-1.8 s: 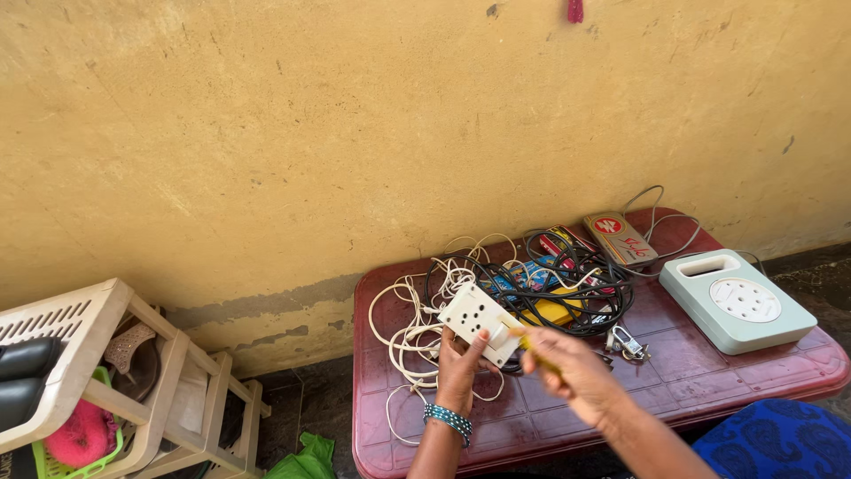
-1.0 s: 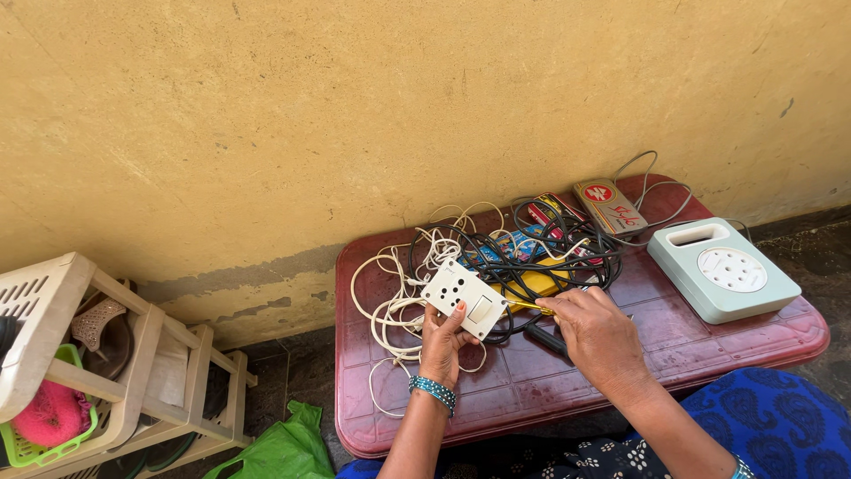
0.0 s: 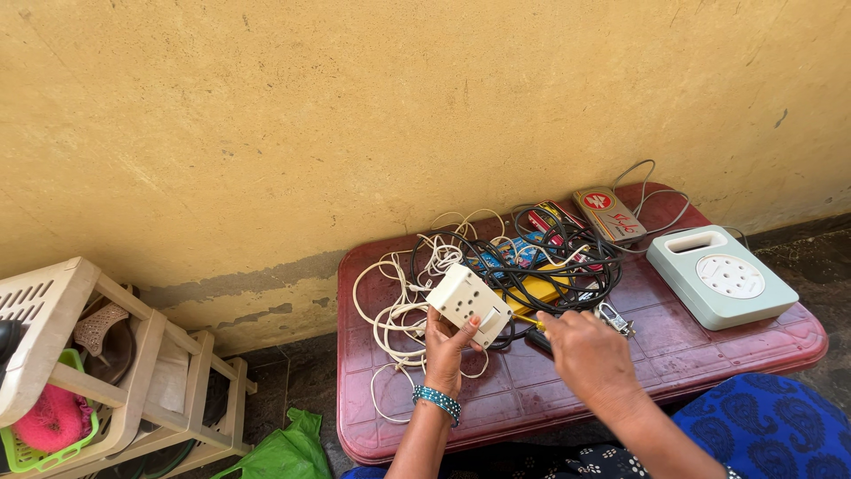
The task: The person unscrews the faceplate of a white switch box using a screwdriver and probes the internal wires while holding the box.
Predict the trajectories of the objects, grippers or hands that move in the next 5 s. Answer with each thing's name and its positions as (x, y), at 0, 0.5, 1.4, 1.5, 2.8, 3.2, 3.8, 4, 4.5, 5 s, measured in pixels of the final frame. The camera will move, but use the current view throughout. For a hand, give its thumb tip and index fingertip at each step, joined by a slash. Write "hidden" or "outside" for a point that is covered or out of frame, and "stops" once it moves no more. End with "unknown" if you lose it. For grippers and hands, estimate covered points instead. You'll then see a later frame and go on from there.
white switch box: (469, 305) (470, 304) (465, 309) (466, 310) (468, 309) (466, 304) (466, 289) (468, 279) (509, 251) (481, 250)
yellow screwdriver: (541, 326) (535, 326) (548, 321) (548, 321) (545, 319) (534, 319) (539, 310) (540, 295) (564, 288) (579, 266)
left hand: (479, 317)/(457, 293) (482, 322)/(455, 295) (461, 315)/(452, 299) (461, 314)/(454, 298) (462, 313)/(453, 299) (465, 314)/(451, 296) (460, 296)/(451, 281) (464, 280)/(449, 267) (524, 268)/(490, 238) (472, 255)/(466, 241)
right hand: (548, 331)/(541, 315) (538, 333)/(533, 318) (551, 336)/(546, 316) (550, 334)/(545, 313) (554, 334)/(535, 317) (533, 335)/(532, 311) (540, 308)/(530, 303) (549, 313)/(535, 292) (563, 289)/(553, 281) (584, 265)/(562, 261)

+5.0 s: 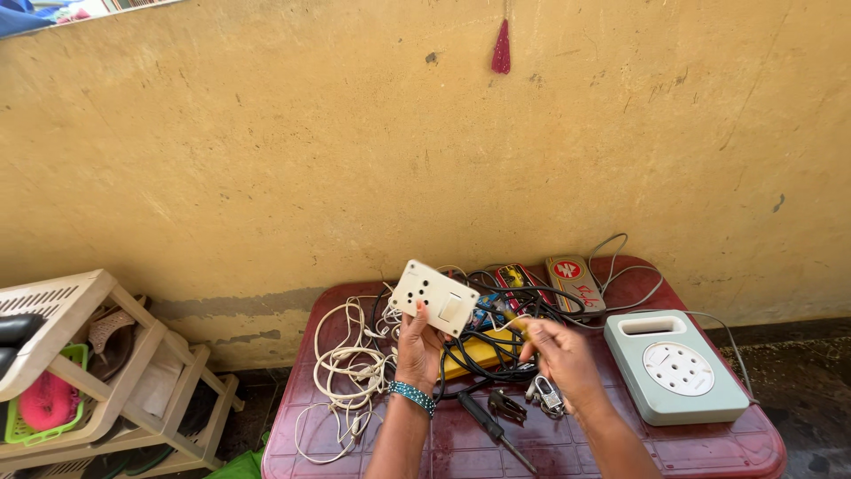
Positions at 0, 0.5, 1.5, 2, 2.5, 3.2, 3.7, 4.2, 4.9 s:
yellow screwdriver: (529, 329) (529, 317) (523, 328) (524, 328) (521, 329) (515, 348) (513, 343) (498, 355) (494, 364)
left hand: (420, 302)/(425, 287) (416, 308)/(415, 293) (429, 313)/(419, 296) (429, 314)/(419, 296) (433, 315)/(422, 299) (443, 324)/(419, 300) (419, 311)/(412, 299) (426, 313)/(418, 296) (443, 322)/(427, 304)
right hand: (532, 328)/(516, 321) (529, 328)/(529, 307) (526, 337)/(511, 320) (532, 339)/(510, 320) (532, 340)/(512, 317) (521, 335)/(502, 337) (509, 353)/(505, 333) (496, 369)/(489, 350) (487, 371)/(484, 355)

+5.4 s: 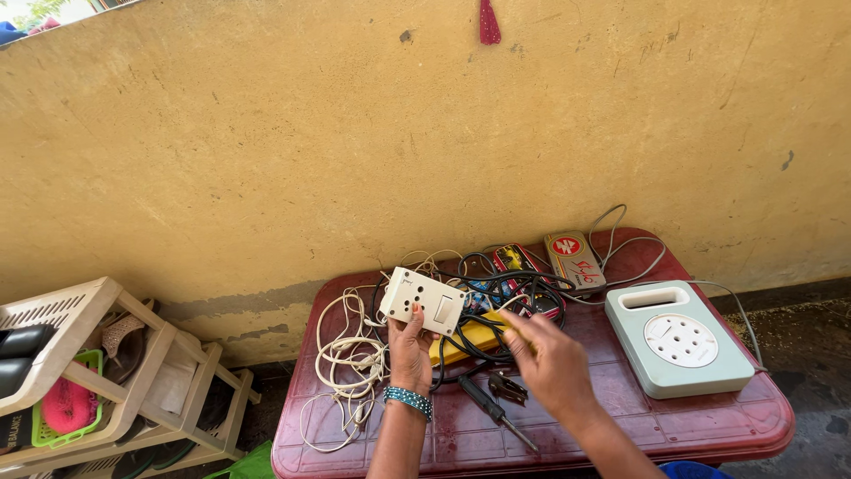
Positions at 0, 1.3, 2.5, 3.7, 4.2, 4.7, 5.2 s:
white switch box: (423, 301) (457, 311) (451, 315) (458, 318) (456, 314) (455, 304) (453, 318)
yellow screwdriver: (513, 323) (503, 312) (474, 330) (465, 335) (471, 336) (488, 351) (530, 289)
left hand: (417, 306)/(409, 294) (467, 328)/(447, 301) (455, 329)/(438, 307) (466, 337)/(449, 310) (471, 335)/(443, 303) (464, 332)/(441, 303) (453, 324)/(442, 307)
right hand: (508, 336)/(505, 312) (510, 332)/(498, 304) (489, 350)/(473, 323) (476, 356)/(463, 332) (481, 361)/(466, 329) (495, 337)/(474, 340) (532, 308)/(534, 276)

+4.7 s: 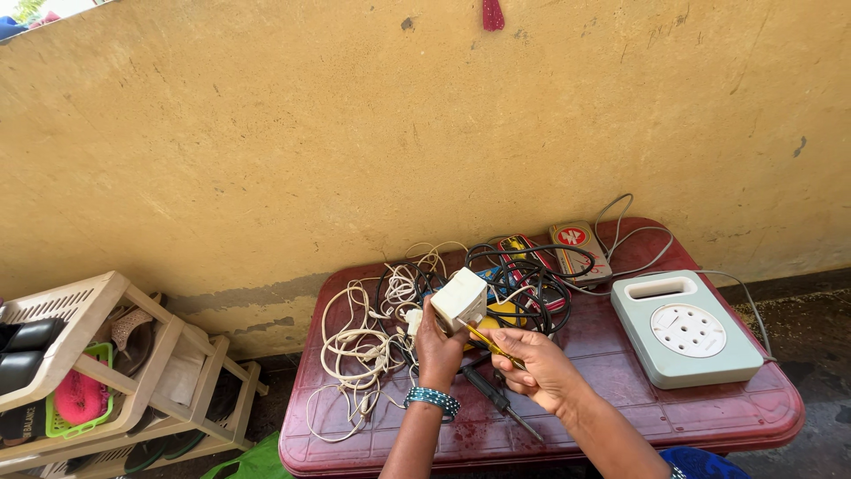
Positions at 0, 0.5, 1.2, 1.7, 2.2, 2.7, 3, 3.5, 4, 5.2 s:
white switch box: (460, 299) (459, 313) (467, 320) (469, 319) (469, 319) (465, 303) (455, 306) (452, 314) (465, 318) (464, 321)
yellow screwdriver: (493, 346) (537, 284) (501, 308) (504, 308) (506, 308) (512, 309) (502, 315) (534, 303) (507, 313) (499, 309)
left hand: (469, 327)/(447, 298) (459, 319)/(447, 302) (467, 325)/(454, 306) (470, 324)/(457, 305) (476, 327)/(455, 304) (481, 329)/(447, 296) (469, 327)/(445, 294) (447, 317)/(442, 301) (463, 319)/(454, 304) (463, 324)/(453, 306)
right hand: (501, 332)/(480, 335) (539, 303)/(541, 271) (512, 323)/(504, 300) (515, 322)/(504, 298) (515, 323)/(504, 298) (519, 319)/(504, 313) (501, 323)/(485, 317) (527, 306)/(527, 281) (508, 325)/(503, 301) (517, 327)/(495, 304)

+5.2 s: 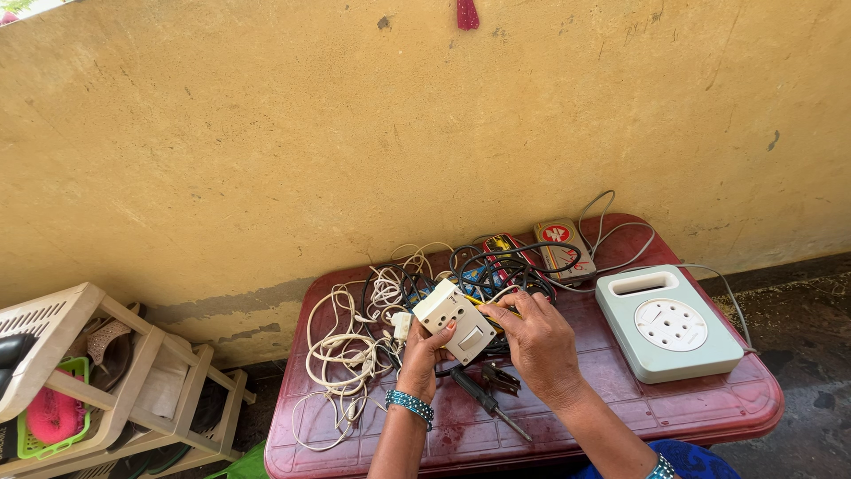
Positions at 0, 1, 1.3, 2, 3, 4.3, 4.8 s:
white switch box: (453, 321) (453, 321) (458, 320) (452, 314) (429, 303) (430, 294) (425, 289)
yellow screwdriver: (487, 307) (487, 308) (492, 307) (492, 314) (505, 305) (484, 334) (475, 342)
left hand: (453, 323)/(443, 306) (452, 324)/(441, 307) (468, 329)/(447, 305) (469, 327)/(443, 299) (403, 303)/(417, 294) (420, 310)/(409, 290) (422, 302)/(406, 288)
right hand: (505, 325)/(482, 303) (503, 325)/(482, 304) (500, 324)/(496, 299) (503, 318)/(480, 318) (502, 318)/(501, 283) (485, 335)/(482, 330) (474, 346)/(473, 329)

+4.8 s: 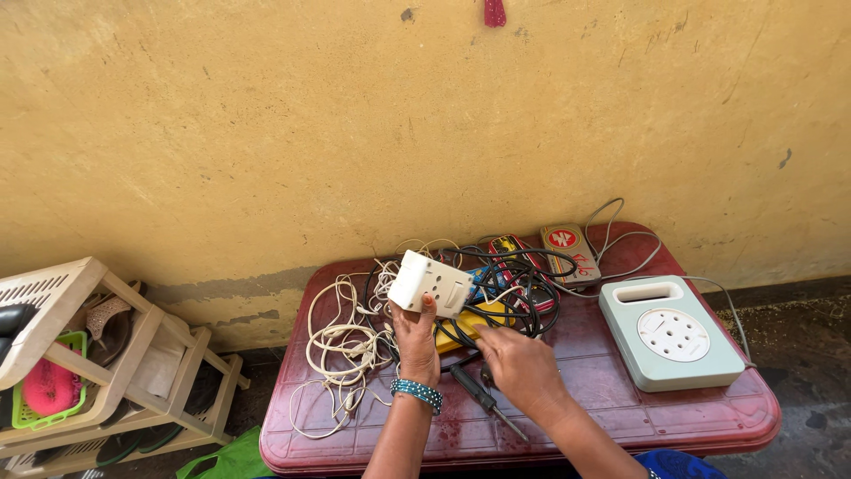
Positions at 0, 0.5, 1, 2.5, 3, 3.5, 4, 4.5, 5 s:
white switch box: (431, 283) (431, 292) (445, 300) (491, 293) (436, 293) (421, 311) (432, 292) (434, 281) (445, 282)
yellow screwdriver: (480, 339) (519, 302) (536, 300) (547, 306) (535, 300) (513, 304) (506, 305) (515, 301) (520, 309)
left hand: (427, 296)/(411, 282) (404, 294)/(411, 281) (414, 298)/(427, 281) (485, 337)/(442, 265) (443, 299)/(433, 285) (411, 310)/(415, 297) (423, 298)/(423, 277) (423, 287)/(422, 265) (452, 297)/(433, 268)
right hand: (479, 343)/(478, 326) (514, 311)/(513, 281) (505, 305)/(517, 306) (532, 298)/(533, 311) (514, 308)/(523, 297) (510, 313)/(514, 297) (510, 318)/(503, 299) (520, 320)/(516, 300) (517, 318)/(517, 302)

